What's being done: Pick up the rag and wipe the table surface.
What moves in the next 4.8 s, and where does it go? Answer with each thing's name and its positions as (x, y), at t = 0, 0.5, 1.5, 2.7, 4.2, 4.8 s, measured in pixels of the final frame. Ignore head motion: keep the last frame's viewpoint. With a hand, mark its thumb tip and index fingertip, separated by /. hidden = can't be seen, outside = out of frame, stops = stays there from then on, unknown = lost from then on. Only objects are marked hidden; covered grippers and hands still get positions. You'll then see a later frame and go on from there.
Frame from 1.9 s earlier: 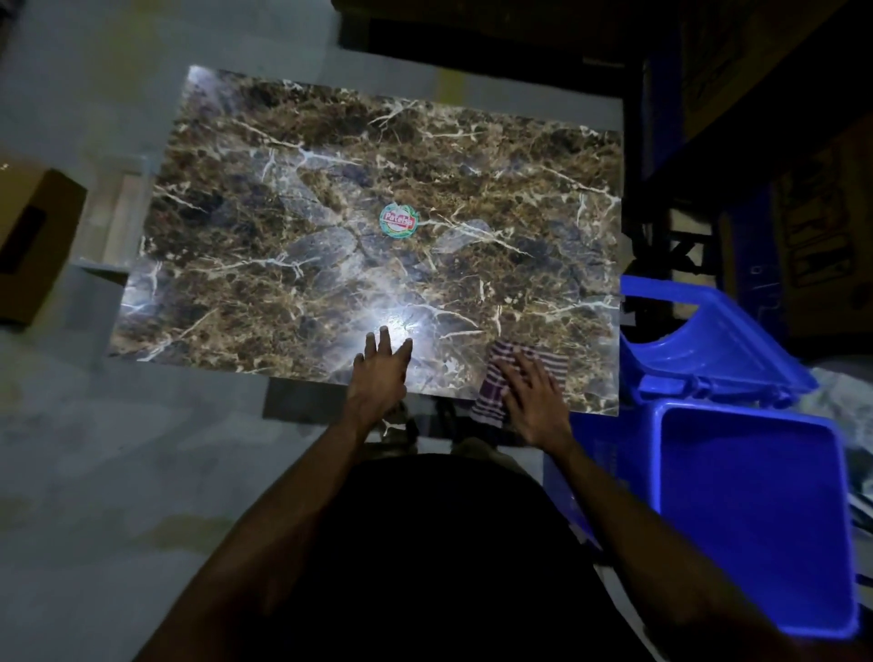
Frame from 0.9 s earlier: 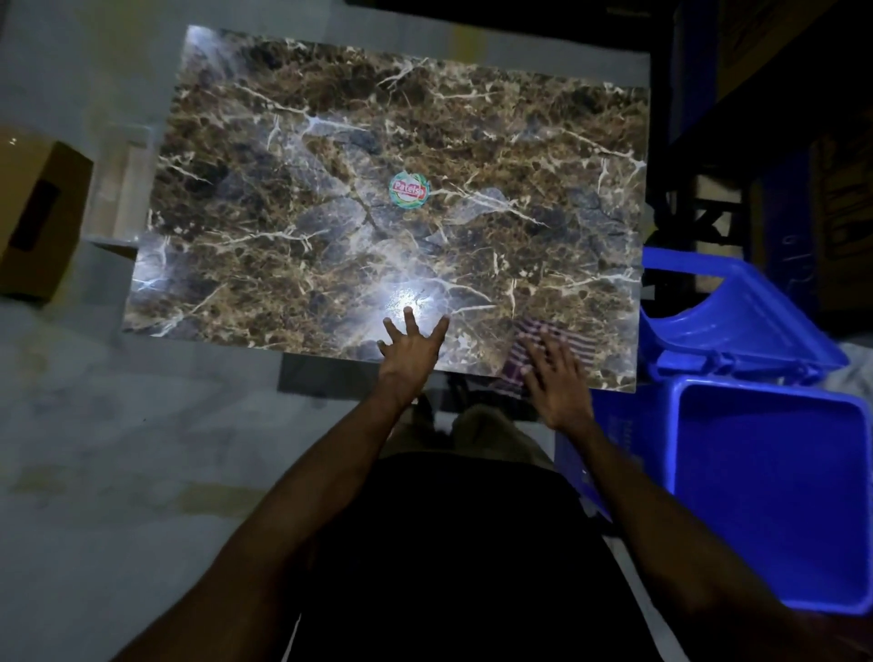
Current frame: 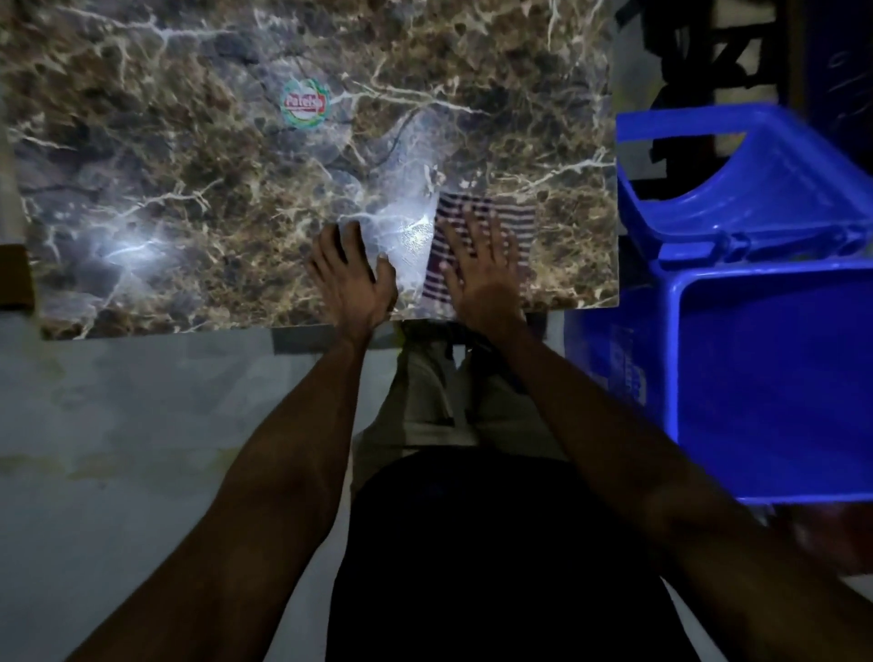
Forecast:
purple and white striped rag: (477, 255) (465, 250) (505, 234) (471, 253) (459, 289) (475, 296)
right hand: (451, 261)/(454, 220) (436, 256)/(438, 216) (477, 235)/(486, 195) (446, 252)/(452, 212) (435, 289)/(436, 250) (453, 300)/(452, 262)

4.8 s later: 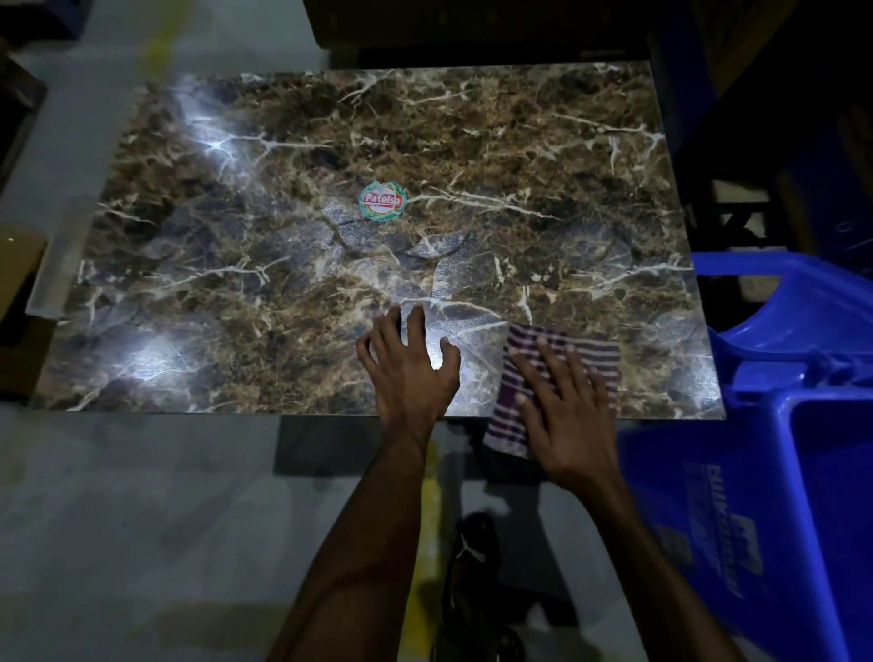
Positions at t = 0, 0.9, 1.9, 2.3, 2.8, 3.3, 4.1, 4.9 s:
purple and white striped rag: (554, 393) (570, 365) (635, 358) (677, 388) (679, 391) (662, 347) (673, 305) (640, 248)
left hand: (443, 344)/(416, 314) (443, 344)/(433, 308) (471, 356)/(475, 339) (544, 359)/(548, 334) (544, 354)/(555, 325) (546, 350)/(545, 311) stops
right hand: (527, 396)/(526, 352) (542, 359)/(549, 320) (606, 352)/(619, 316) (650, 383)/(652, 342) (650, 389)/(650, 345) (636, 345)/(636, 304) (650, 303)/(655, 267) (616, 244)/(624, 211)

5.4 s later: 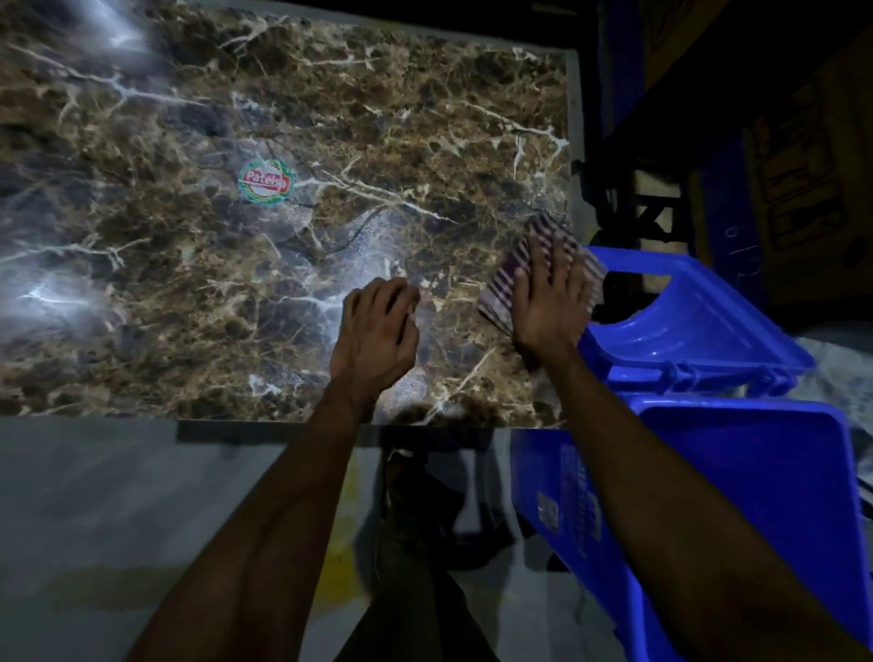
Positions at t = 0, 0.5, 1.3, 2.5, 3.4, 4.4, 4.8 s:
purple and white striped rag: (543, 277) (524, 305) (462, 275) (368, 267) (372, 229) (363, 257) (366, 284)
left hand: (405, 316)/(410, 296) (400, 309)/(393, 275) (398, 312)/(393, 274) (276, 241)/(281, 222) (279, 242)/(280, 224) (279, 238)/(274, 208) (276, 238)/(273, 205)
right hand: (525, 272)/(542, 241) (500, 302)/(505, 262) (435, 274)/(440, 236) (341, 267)/(347, 228) (344, 225)/(352, 186) (335, 257)/(333, 217) (339, 289)/(333, 247)

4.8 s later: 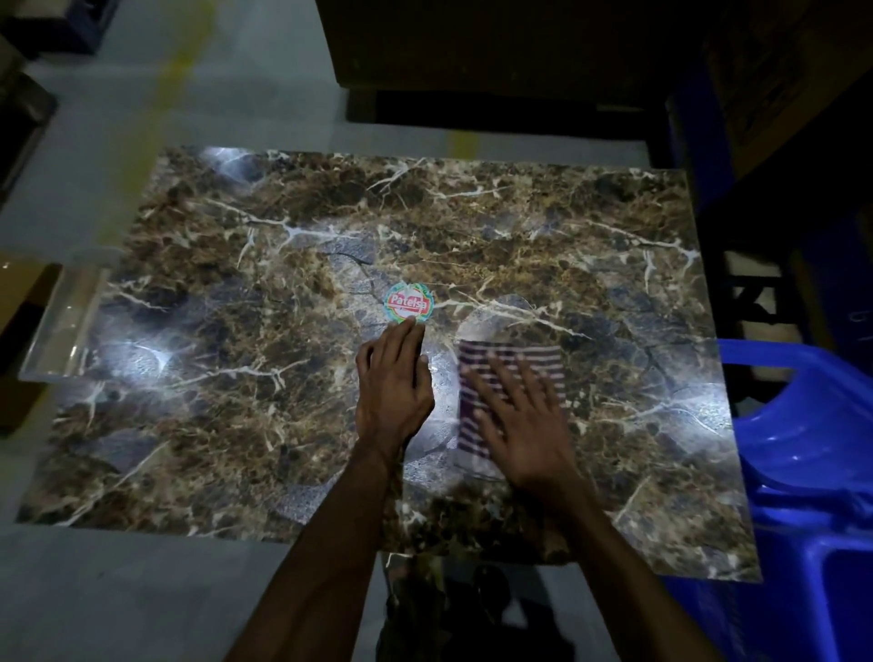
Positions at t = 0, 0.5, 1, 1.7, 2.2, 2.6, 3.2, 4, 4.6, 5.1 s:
purple and white striped rag: (510, 407) (496, 396) (476, 331) (490, 331) (499, 321) (542, 290) (554, 287) (592, 326) (608, 309) (592, 329)
left hand: (419, 359)/(417, 328) (419, 360)/(416, 330) (418, 288)/(418, 285) (424, 285)/(428, 256) (442, 286)/(447, 262) (480, 300)/(474, 267) (491, 298)/(493, 270) (491, 298)/(497, 268) stops
right hand: (482, 411)/(477, 369) (468, 397)/(463, 357) (453, 329)/(456, 294) (466, 336)/(468, 299) (475, 327)/(472, 291) (515, 283)/(521, 250) (523, 287)/(530, 254) (562, 329)/(559, 292) (578, 312)/(574, 277) (562, 333)/(554, 296)

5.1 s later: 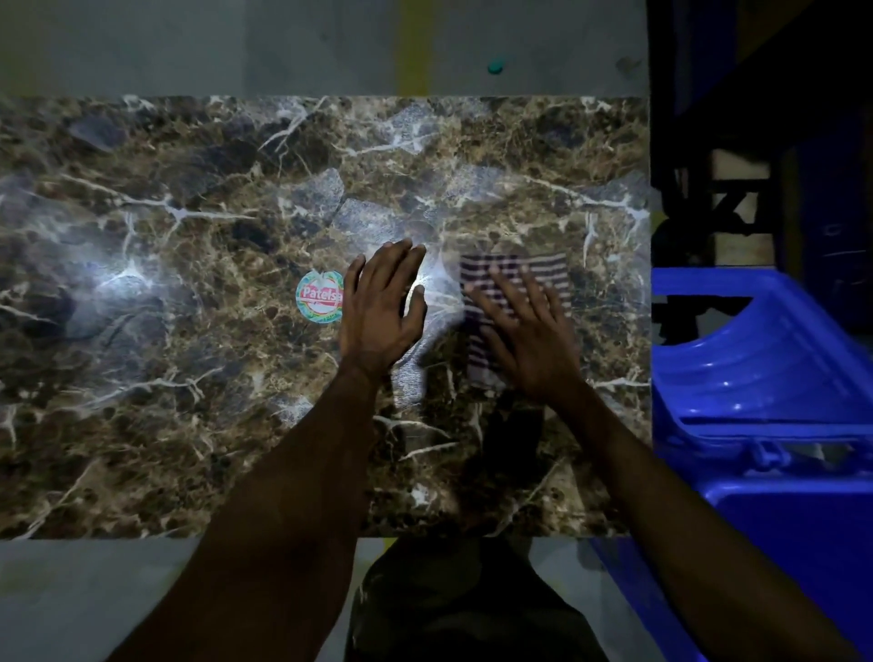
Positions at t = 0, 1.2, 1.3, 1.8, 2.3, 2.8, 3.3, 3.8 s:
purple and white striped rag: (517, 319) (604, 308) (609, 279) (588, 291) (577, 304) (548, 319) (568, 323) (567, 322)
left hand: (415, 285)/(415, 247) (470, 298)/(472, 261) (472, 295)/(472, 261) (478, 295)/(474, 260) (477, 296)/(473, 260) (476, 298)/(471, 260) (486, 305)/(488, 269) (496, 309)/(493, 280)
right hand: (486, 324)/(479, 283) (571, 308)/(570, 267) (579, 276)/(587, 232) (560, 291)/(559, 250) (548, 302)/(544, 261) (520, 324)/(512, 284) (540, 327)/(533, 286) (540, 323)/(536, 283)

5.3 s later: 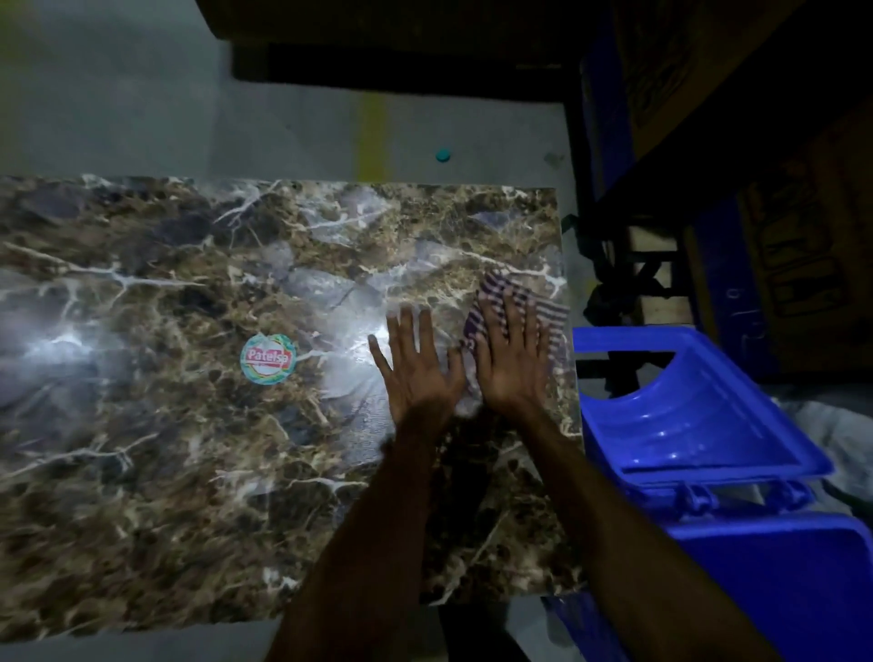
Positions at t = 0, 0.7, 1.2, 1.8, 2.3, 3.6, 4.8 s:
purple and white striped rag: (514, 334) (347, 337) (333, 319) (338, 317) (330, 289) (367, 249) (409, 259)
left hand: (450, 347)/(421, 311) (278, 318)/(275, 285) (268, 315)/(263, 280) (271, 308)/(261, 270) (275, 310)/(268, 275) (283, 250)/(277, 215) (303, 253)/(306, 221)
right hand: (485, 336)/(497, 299) (325, 345)/(318, 306) (312, 326)/(306, 291) (320, 325)/(306, 293) (303, 302)/(298, 267) (344, 257)/(331, 221) (381, 259)/(378, 228)

